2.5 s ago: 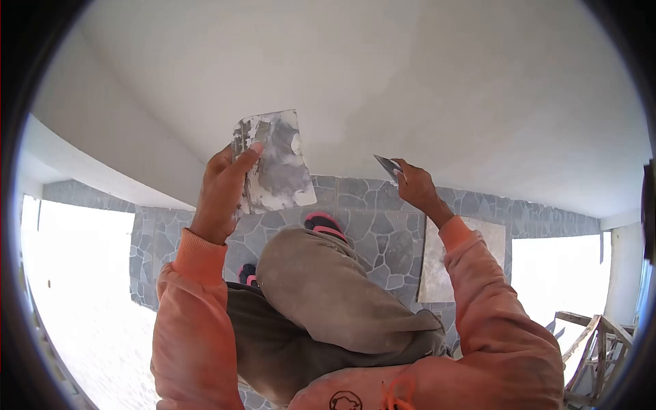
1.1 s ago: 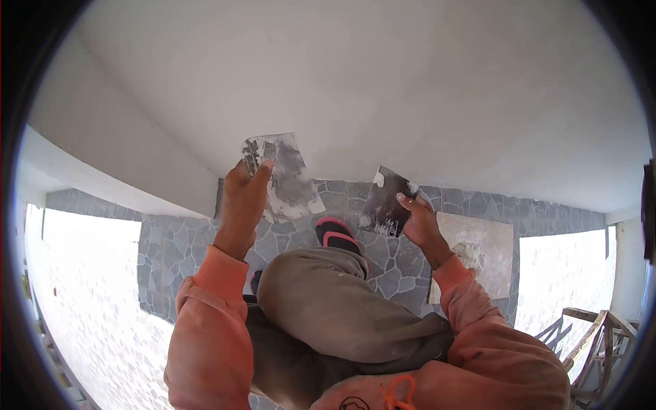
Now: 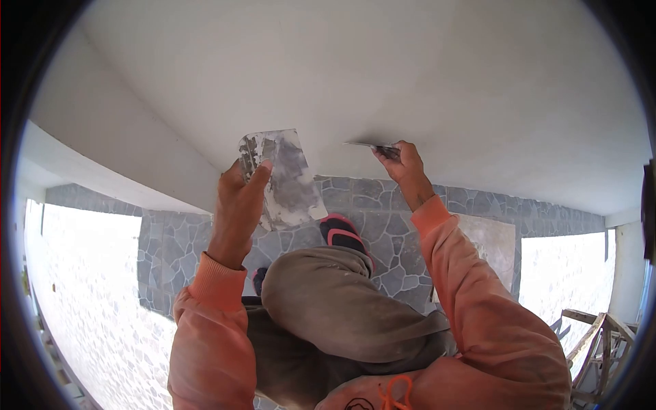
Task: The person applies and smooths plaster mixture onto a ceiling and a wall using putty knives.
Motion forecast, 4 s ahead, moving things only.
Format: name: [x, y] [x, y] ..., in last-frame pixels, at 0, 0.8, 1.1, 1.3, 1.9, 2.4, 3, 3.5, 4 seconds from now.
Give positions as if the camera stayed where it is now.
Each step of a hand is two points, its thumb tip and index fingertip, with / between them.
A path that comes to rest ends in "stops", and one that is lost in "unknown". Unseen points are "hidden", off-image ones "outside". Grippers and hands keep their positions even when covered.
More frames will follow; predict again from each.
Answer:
small dark metal putty knife: [379, 149] [378, 168] [386, 153] [394, 139] [409, 195] [372, 179] [371, 171] [371, 163] [387, 153]
right hand: [395, 141]/[387, 139] [395, 166]/[389, 159] [404, 148]/[397, 145] [416, 135]/[407, 130] [425, 194]/[420, 186] [378, 178]/[378, 174] [390, 168]/[384, 163] [386, 158]/[381, 155] [407, 153]/[401, 147]

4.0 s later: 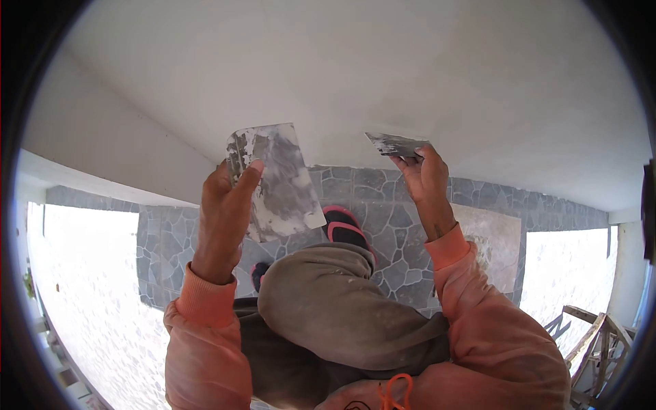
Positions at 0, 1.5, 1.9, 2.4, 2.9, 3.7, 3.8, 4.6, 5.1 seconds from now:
large plaster-stained metal putty knife: [275, 181] [279, 180] [271, 161] [300, 170] [293, 150] [291, 147] [290, 144] [288, 161] [219, 175]
small dark metal putty knife: [398, 147] [416, 167] [310, 216] [413, 207] [381, 212] [338, 184] [334, 178] [374, 170] [388, 131]
left hand: [257, 164]/[262, 171] [260, 165]/[273, 163] [256, 170]/[272, 165] [282, 161]/[283, 146] [279, 158]/[275, 151] [283, 177]/[272, 162] [281, 176]/[271, 159] [278, 171]/[270, 175] [191, 163]/[197, 196]
right hand: [420, 148]/[413, 141] [423, 189]/[419, 182] [331, 258]/[289, 224] [421, 234]/[418, 200] [385, 231]/[389, 198] [341, 205]/[346, 174] [335, 200]/[342, 170] [387, 174]/[384, 176] [379, 143]/[391, 129]

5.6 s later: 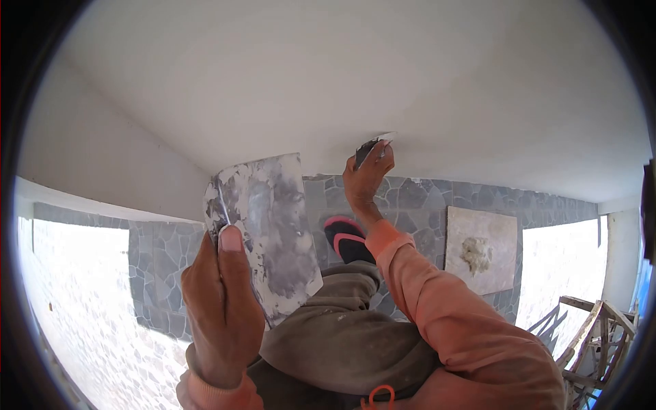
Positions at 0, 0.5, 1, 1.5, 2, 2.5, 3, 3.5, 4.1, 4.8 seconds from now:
large plaster-stained metal putty knife: [266, 234] [257, 238] [265, 239] [267, 240] [270, 241] [283, 244] [292, 241] [294, 236] [289, 235] [275, 230]
small dark metal putty knife: [371, 149] [386, 170] [403, 151] [382, 185] [393, 165] [415, 168] [417, 172] [414, 181] [360, 167] [329, 184]
left hand: [229, 229]/[241, 269] [214, 236]/[231, 271] [221, 236]/[240, 273] [221, 237]/[237, 275] [229, 235]/[242, 274] [237, 233]/[246, 272] [248, 229]/[255, 263] [253, 225]/[264, 259] [250, 227]/[259, 260] [237, 224]/[251, 260]
right hand: [360, 158]/[387, 139] [383, 179]/[392, 158] [391, 162]/[418, 141] [375, 197]/[384, 185] [409, 162]/[405, 156] [428, 169]/[425, 161] [414, 173]/[421, 169] [407, 185]/[417, 178] [343, 179]/[360, 162] [343, 181]/[339, 174]

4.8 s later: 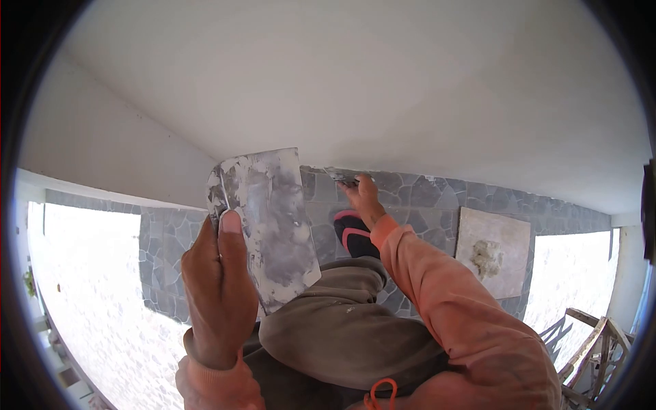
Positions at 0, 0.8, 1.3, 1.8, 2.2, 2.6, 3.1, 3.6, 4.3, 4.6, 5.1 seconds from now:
large plaster-stained metal putty knife: [265, 223] [262, 222] [271, 215] [240, 289] [226, 250] [254, 200] [242, 273] [216, 295] [304, 295] [350, 296] [386, 225]
small dark metal putty knife: [342, 177] [355, 161] [410, 199] outside [291, 405] [325, 290] [461, 268] [389, 329] [382, 333] [409, 328] [518, 250]
left hand: [228, 215]/[241, 251] [225, 211]/[239, 238] [245, 201]/[255, 203] [208, 299]/[260, 246] [212, 291]/[254, 252] [241, 227]/[271, 193] [185, 256]/[210, 222] [191, 325]/[196, 276] [284, 324]/[263, 295] [318, 333]/[311, 302] [354, 260]/[346, 226]
right hand: [356, 175]/[353, 168] [377, 160]/[369, 151] [425, 214]/[418, 207] unknown

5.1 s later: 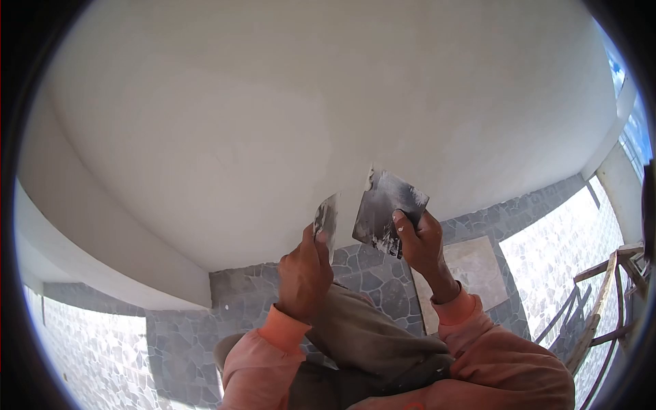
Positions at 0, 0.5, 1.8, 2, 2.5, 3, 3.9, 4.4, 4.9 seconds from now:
large plaster-stained metal putty knife: [326, 223] [299, 230] [295, 218] [299, 217] [293, 217] [298, 217] [337, 217] [357, 237] [363, 242]
small dark metal putty knife: [388, 211] [410, 148] [397, 179] [402, 147] [392, 183] [380, 161] [372, 237] [431, 260] [461, 305]
left hand: [319, 239]/[313, 230] [278, 220]/[281, 242] [276, 211]/[278, 232] [279, 211]/[279, 230] [275, 209]/[276, 231] [278, 207]/[280, 232] [332, 221]/[342, 219] [348, 224]/[352, 223] [359, 226]/[359, 225]
right hand: [399, 214]/[397, 215] [421, 157]/[409, 135] [399, 188]/[387, 170] [405, 155]/[393, 136] [391, 188]/[380, 173] [378, 166]/[370, 153] [385, 258]/[366, 235] [442, 277]/[433, 258] [465, 313]/[462, 307]

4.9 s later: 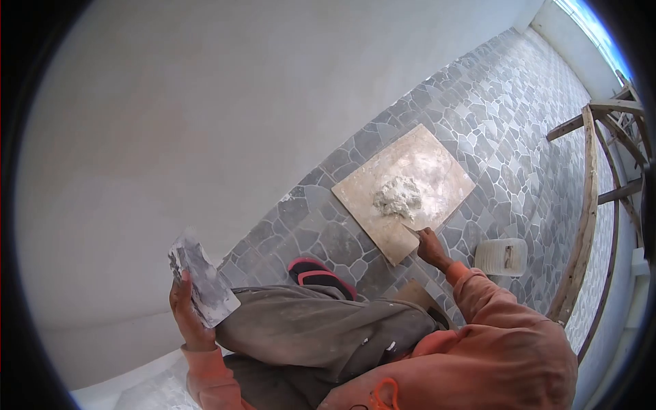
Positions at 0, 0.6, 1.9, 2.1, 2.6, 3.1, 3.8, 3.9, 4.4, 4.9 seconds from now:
small dark metal putty knife: [413, 233] [426, 210] [427, 213] [428, 200] [417, 224] [423, 208] [418, 211] [417, 209] [415, 215] [420, 205]
left hand: [183, 273]/[192, 261] [184, 279]/[191, 266] [181, 284]/[184, 270] [183, 286]/[184, 273] [183, 283]/[187, 269] stops
right hand: [421, 241]/[415, 234] [431, 220]/[429, 212] [428, 221]/[423, 215] [431, 210]/[427, 203] [415, 232]/[415, 227] [424, 217]/[422, 213] [414, 220]/[415, 217] [412, 220]/[413, 216] [411, 220]/[411, 219] [421, 213]/[418, 211]

